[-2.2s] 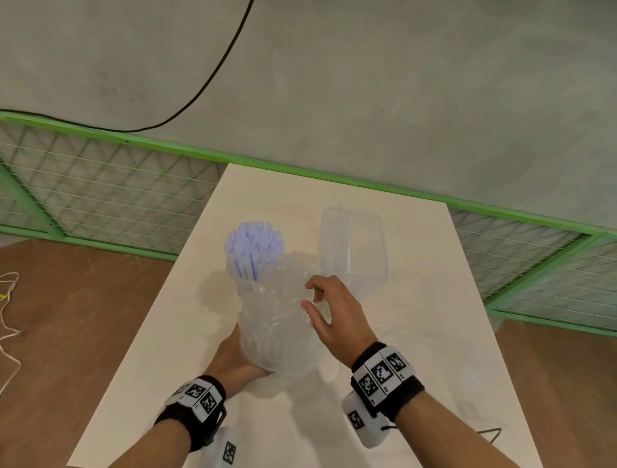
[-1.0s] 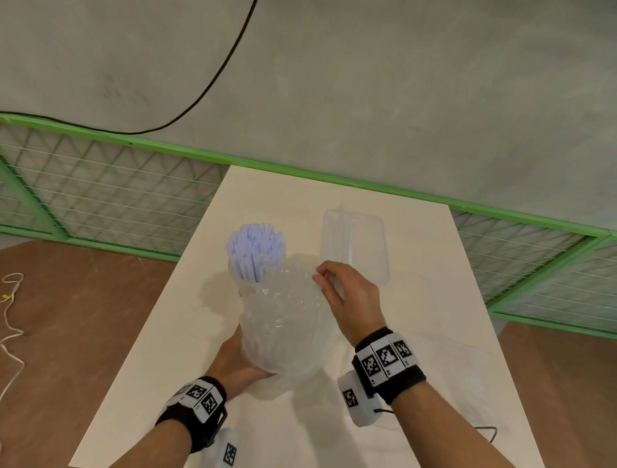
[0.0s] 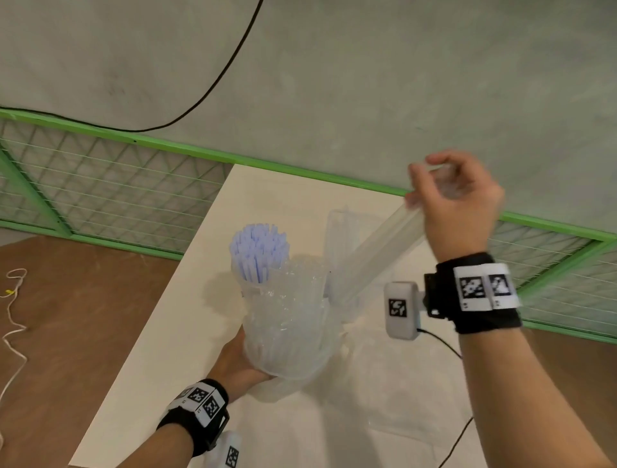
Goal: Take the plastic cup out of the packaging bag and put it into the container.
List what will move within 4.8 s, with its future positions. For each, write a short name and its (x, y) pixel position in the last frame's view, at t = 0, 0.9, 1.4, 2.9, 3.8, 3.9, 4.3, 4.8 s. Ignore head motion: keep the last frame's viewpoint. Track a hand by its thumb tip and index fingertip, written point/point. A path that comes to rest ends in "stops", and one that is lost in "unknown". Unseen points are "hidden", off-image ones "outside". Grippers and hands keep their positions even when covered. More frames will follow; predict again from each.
large bundle of clear plastic straws: (288, 323) (291, 326) (291, 327) (290, 328) (290, 333) (289, 333) (285, 335) (281, 335)
small bunch of clear straws: (384, 246) (340, 252) (340, 251) (334, 255) hidden hidden hidden hidden
left hand: (287, 376)/(268, 324) (292, 375)/(267, 330) (286, 368)/(271, 322) (285, 373)/(268, 326) (279, 386)/(264, 344) stops
right hand: (416, 163)/(428, 161) (343, 249)/(353, 215) (331, 237)/(345, 218) (356, 233)/(342, 223) (328, 313)/(315, 258) (326, 314)/(315, 269) (308, 320)/(308, 293) (314, 303)/(313, 293)

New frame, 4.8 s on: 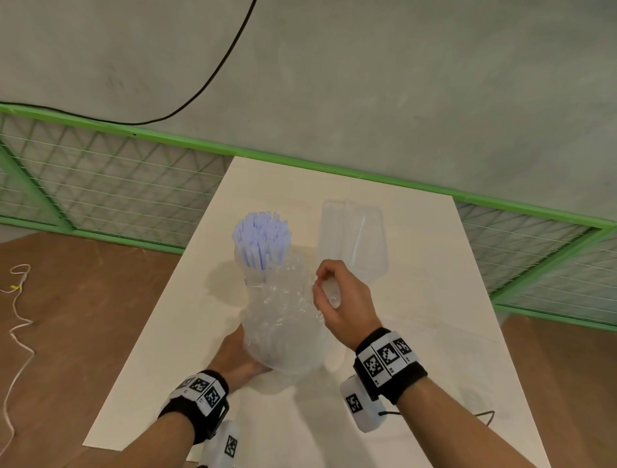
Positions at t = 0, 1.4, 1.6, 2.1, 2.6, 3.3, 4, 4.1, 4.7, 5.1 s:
small bunch of clear straws: (318, 311) (341, 250) hidden hidden hidden hidden hidden hidden hidden hidden
small bunch of clear straws: hidden hidden hidden hidden hidden (323, 329) (317, 323) (318, 320) (323, 309) (326, 306)
right hand: (316, 287)/(315, 278) (350, 227)/(351, 196) (342, 239)/(345, 189) (344, 237)/(350, 201) (307, 351)/(303, 299) (305, 323)/(317, 313) (315, 301)/(321, 289) (318, 295)/(322, 279) (319, 279)/(323, 267) (331, 263)/(335, 258)

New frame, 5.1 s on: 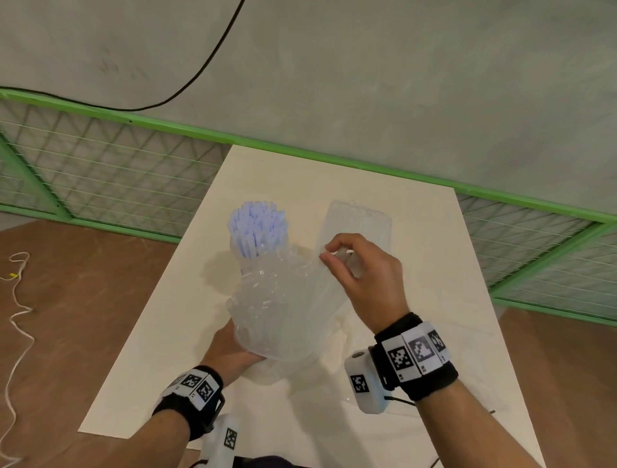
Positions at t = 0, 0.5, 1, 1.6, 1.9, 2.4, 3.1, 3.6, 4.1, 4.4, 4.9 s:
small bunch of clear straws: (321, 297) (328, 288) (375, 248) (407, 207) (354, 249) hidden hidden hidden hidden hidden hidden
right hand: (327, 254)/(331, 249) (336, 237)/(329, 230) (407, 176)/(410, 170) (449, 129)/(452, 125) (363, 212)/(361, 194) (331, 243)/(339, 191) (327, 223)/(337, 194) (330, 211)/(324, 185) (304, 290)/(301, 252) (291, 295)/(291, 268) (294, 293)/(296, 283)

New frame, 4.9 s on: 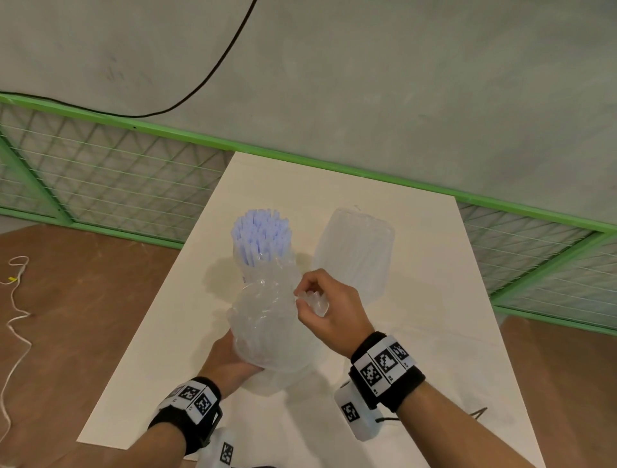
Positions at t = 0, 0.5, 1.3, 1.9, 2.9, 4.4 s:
small bunch of clear straws: (310, 317) (314, 313) (379, 245) (341, 263) hidden hidden
right hand: (298, 302)/(300, 293) (308, 286)/(312, 274) (391, 184)/(398, 171) (349, 261)/(352, 203) (329, 233)/(331, 212) (293, 284)/(280, 270)

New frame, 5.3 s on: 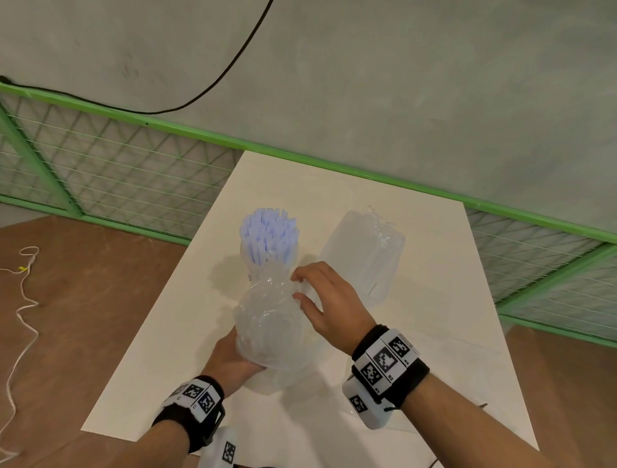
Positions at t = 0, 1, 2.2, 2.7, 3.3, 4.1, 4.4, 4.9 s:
large bundle of clear plastic straws: (275, 322) (276, 324) (275, 324) (275, 322) (275, 322) (267, 337) stops
small bunch of clear straws: hidden (306, 313) (319, 296) (395, 231) (344, 269) hidden hidden hidden
left hand: (276, 367)/(263, 335) (279, 366)/(265, 330) (277, 368)/(263, 338) (279, 367)/(265, 335) (279, 365)/(264, 332) (270, 379)/(257, 342) (269, 379)/(255, 344) (275, 384)/(260, 343)
right hand: (298, 292)/(293, 279) (301, 282)/(295, 280) (311, 261)/(315, 246) (415, 171)/(425, 152) (345, 243)/(338, 215) (282, 303)/(267, 262) (285, 302)/(278, 283) (290, 295)/(292, 285)

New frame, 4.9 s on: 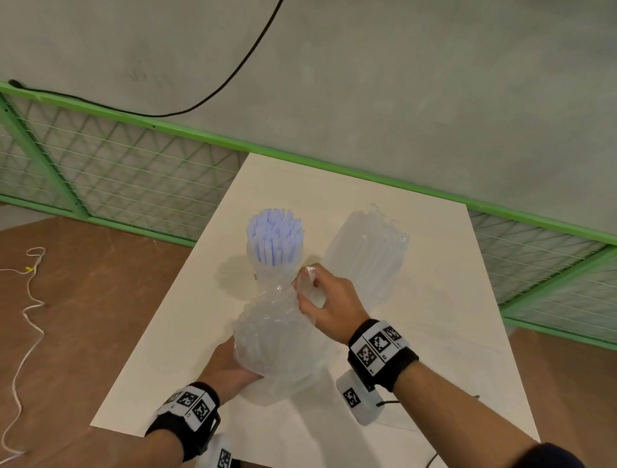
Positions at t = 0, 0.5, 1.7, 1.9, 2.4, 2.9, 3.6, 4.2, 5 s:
large bundle of clear plastic straws: (277, 334) (279, 334) (277, 328) (277, 328) (277, 328) (277, 332) (281, 331) (272, 314) (275, 315)
small bunch of clear straws: (308, 304) (316, 312) (383, 258) (357, 267) hidden hidden hidden hidden hidden
left hand: (281, 381)/(266, 341) (278, 372)/(267, 344) (278, 368)/(267, 342) (278, 369)/(266, 343) (278, 370)/(268, 339) (282, 376)/(268, 343) (298, 381)/(272, 304) (293, 346)/(270, 294) (297, 344)/(276, 295)
right hand: (296, 293)/(298, 283) (305, 297)/(303, 282) (396, 206)/(403, 188) (369, 246)/(365, 223) (359, 243)/(356, 217) (304, 337)/(308, 255) (295, 361)/(275, 289) (291, 323)/(286, 268) (294, 316)/(287, 289)

